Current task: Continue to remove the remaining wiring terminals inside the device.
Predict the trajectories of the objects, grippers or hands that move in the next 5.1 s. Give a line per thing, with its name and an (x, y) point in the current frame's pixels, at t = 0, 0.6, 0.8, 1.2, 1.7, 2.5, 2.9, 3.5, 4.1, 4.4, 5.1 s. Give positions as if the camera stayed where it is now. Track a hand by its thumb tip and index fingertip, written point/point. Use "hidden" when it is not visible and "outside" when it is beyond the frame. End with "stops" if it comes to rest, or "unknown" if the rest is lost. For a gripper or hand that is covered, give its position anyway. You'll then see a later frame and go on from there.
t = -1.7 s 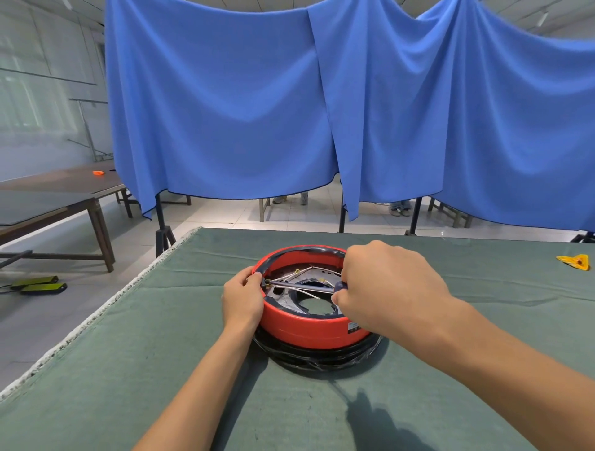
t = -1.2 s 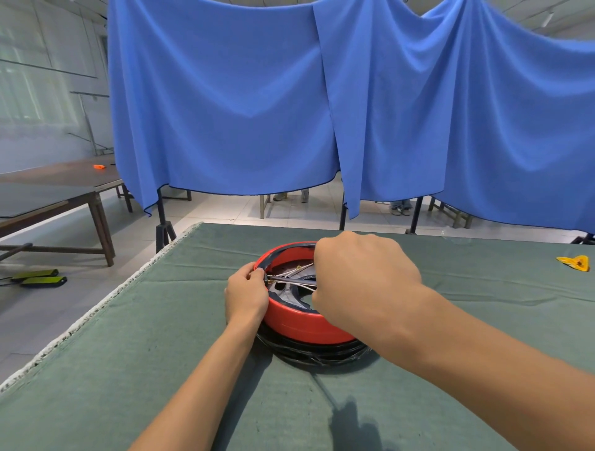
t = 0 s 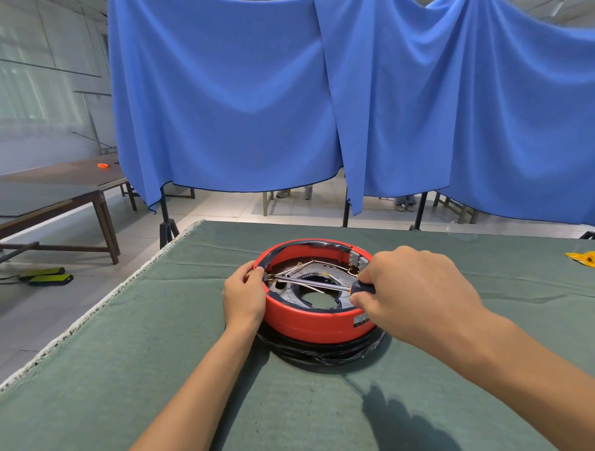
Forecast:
screwdriver with dark and orange handle: (346, 288) (344, 288) (348, 287) (343, 286) (364, 280) (360, 271) (362, 271) (362, 269) (363, 268) (367, 263) (404, 249)
short white wire with brass terminals: hidden hidden hidden hidden hidden hidden hidden hidden hidden (329, 237) (390, 263)
left hand: (258, 267)/(270, 263) (258, 267)/(271, 265) (259, 267)/(271, 264) (258, 268)/(271, 265) (259, 267)/(265, 260) (274, 269)/(269, 266) (276, 271)/(276, 268) (272, 273)/(272, 265) (280, 268)/(273, 256) (321, 245)/(318, 248) (377, 270)/(378, 270)
right hand: (348, 282)/(368, 287) (347, 282)/(365, 283) (349, 283)/(367, 285) (352, 279)/(372, 286) (367, 276)/(380, 284) (366, 279)/(374, 278) (367, 278)/(373, 277) (367, 278)/(373, 280) (368, 277)/(373, 278) (366, 276)/(383, 272) (378, 267)/(386, 277)

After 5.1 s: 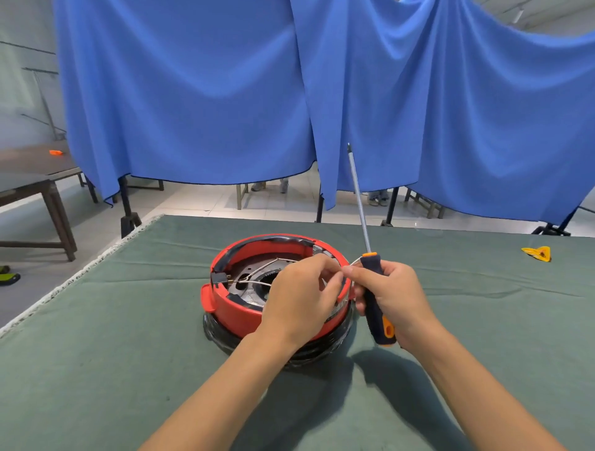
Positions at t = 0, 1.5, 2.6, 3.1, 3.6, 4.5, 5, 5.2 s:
round red and black appliance base: (265, 299) (265, 299) (251, 294) stops
screwdriver with dark and orange handle: (368, 247) (336, 250) (287, 283) (292, 284) (287, 288) (285, 291) stops
short white wire with brass terminals: (354, 262) (308, 283) hidden hidden hidden hidden hidden hidden
left hand: (341, 271)/(342, 270) (183, 232)/(190, 234) (185, 263)/(205, 250) stops
right hand: (342, 266)/(350, 277) (322, 253)/(319, 273) (284, 285)/(293, 287) (290, 287)/(295, 287) (286, 289)/(292, 291) stops

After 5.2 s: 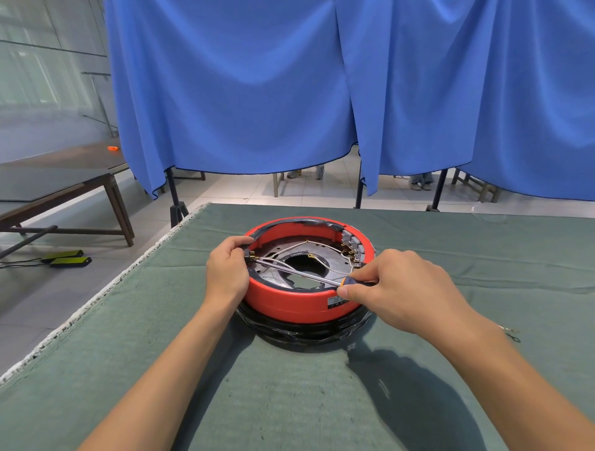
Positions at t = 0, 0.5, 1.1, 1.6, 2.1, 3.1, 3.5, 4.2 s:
screwdriver with dark and orange handle: (335, 284) (328, 288) (332, 289) (333, 290) (329, 287) (319, 294) (316, 297) (345, 288)
right hand: (335, 281)/(342, 284) (328, 282)/(347, 297) (330, 283)/(349, 295) (331, 283)/(356, 299) (327, 282)/(358, 298) (315, 285)/(347, 300) (314, 289)/(344, 303) (344, 281)/(365, 288)

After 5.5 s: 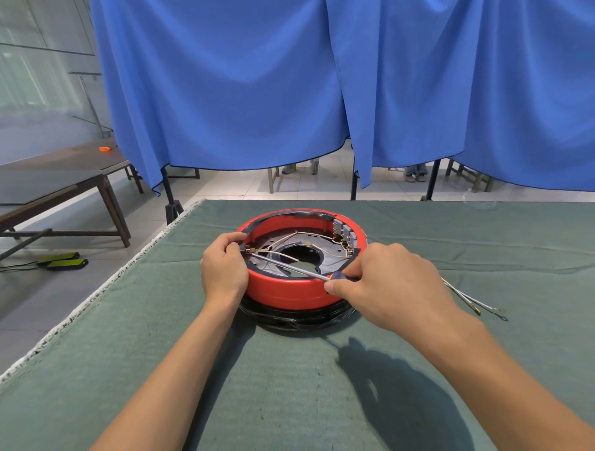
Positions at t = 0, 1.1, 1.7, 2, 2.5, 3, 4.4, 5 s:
screwdriver with dark and orange handle: (324, 277) (326, 282) (328, 282) (325, 284) (319, 289) (322, 285) (323, 295) (319, 294)
right hand: (322, 271)/(344, 282) (324, 276)/(347, 287) (325, 277)/(343, 288) (324, 277)/(342, 287) (316, 282)/(336, 294) (322, 279)/(341, 288) (318, 285)/(339, 300) (312, 284)/(338, 298)

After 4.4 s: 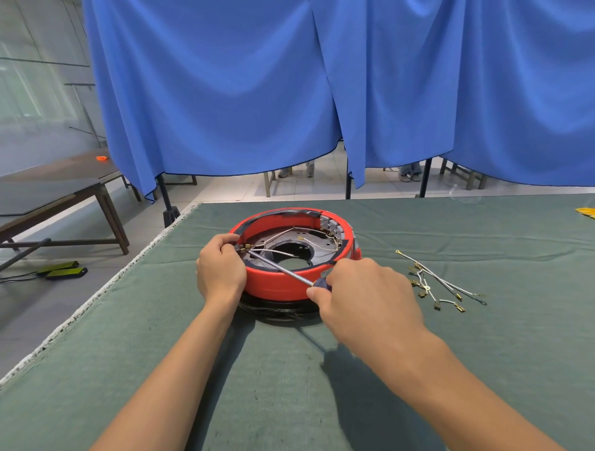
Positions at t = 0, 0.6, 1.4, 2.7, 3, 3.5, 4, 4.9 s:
screwdriver with dark and orange handle: (310, 283) (305, 282) (291, 286) (306, 281) (300, 278) (306, 282) (305, 282) (306, 287)
right hand: (304, 274)/(324, 287) (299, 273)/(323, 285) (294, 285)/(296, 283) (300, 274)/(325, 289) (298, 271)/(316, 278) (301, 273)/(318, 280) (298, 272)/(322, 285) (300, 280)/(319, 292)

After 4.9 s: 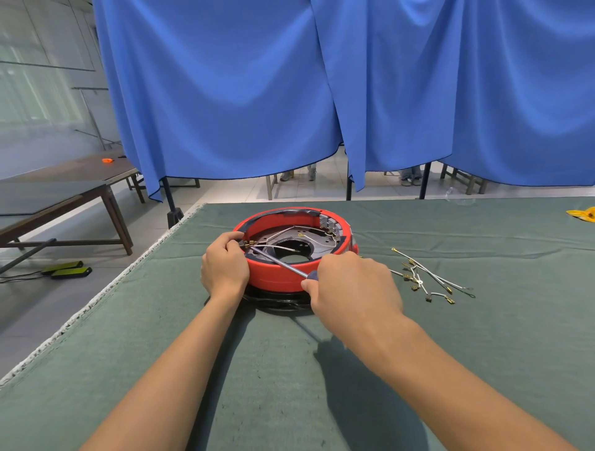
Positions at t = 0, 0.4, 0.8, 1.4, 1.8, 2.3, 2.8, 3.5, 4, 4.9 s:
round red and black appliance base: (292, 260) (293, 260) (291, 259) (291, 260) (291, 260) (291, 260) (315, 283) (316, 317) (277, 313) (277, 303)
screwdriver with dark and orange handle: (305, 275) (303, 273) (295, 276) (301, 275) (298, 274) (308, 279) (331, 237) (359, 248) (364, 262) (349, 266)
left hand: (226, 244)/(242, 233) (226, 243)/(242, 233) (226, 243)/(240, 233) (225, 243)/(242, 233) (226, 243)/(241, 233) (226, 243)/(242, 233) (253, 243)/(263, 229) (251, 261)/(277, 251) (270, 239)/(280, 233) (263, 228)/(275, 223)
right hand: (300, 269)/(317, 280) (300, 265)/(311, 270) (298, 273)/(299, 272) (295, 267)/(311, 277) (298, 270)/(306, 276) (306, 271)/(319, 279) (334, 234)/(357, 255) (359, 251)/(369, 257) (363, 257)/(388, 274) (347, 259)/(370, 274)

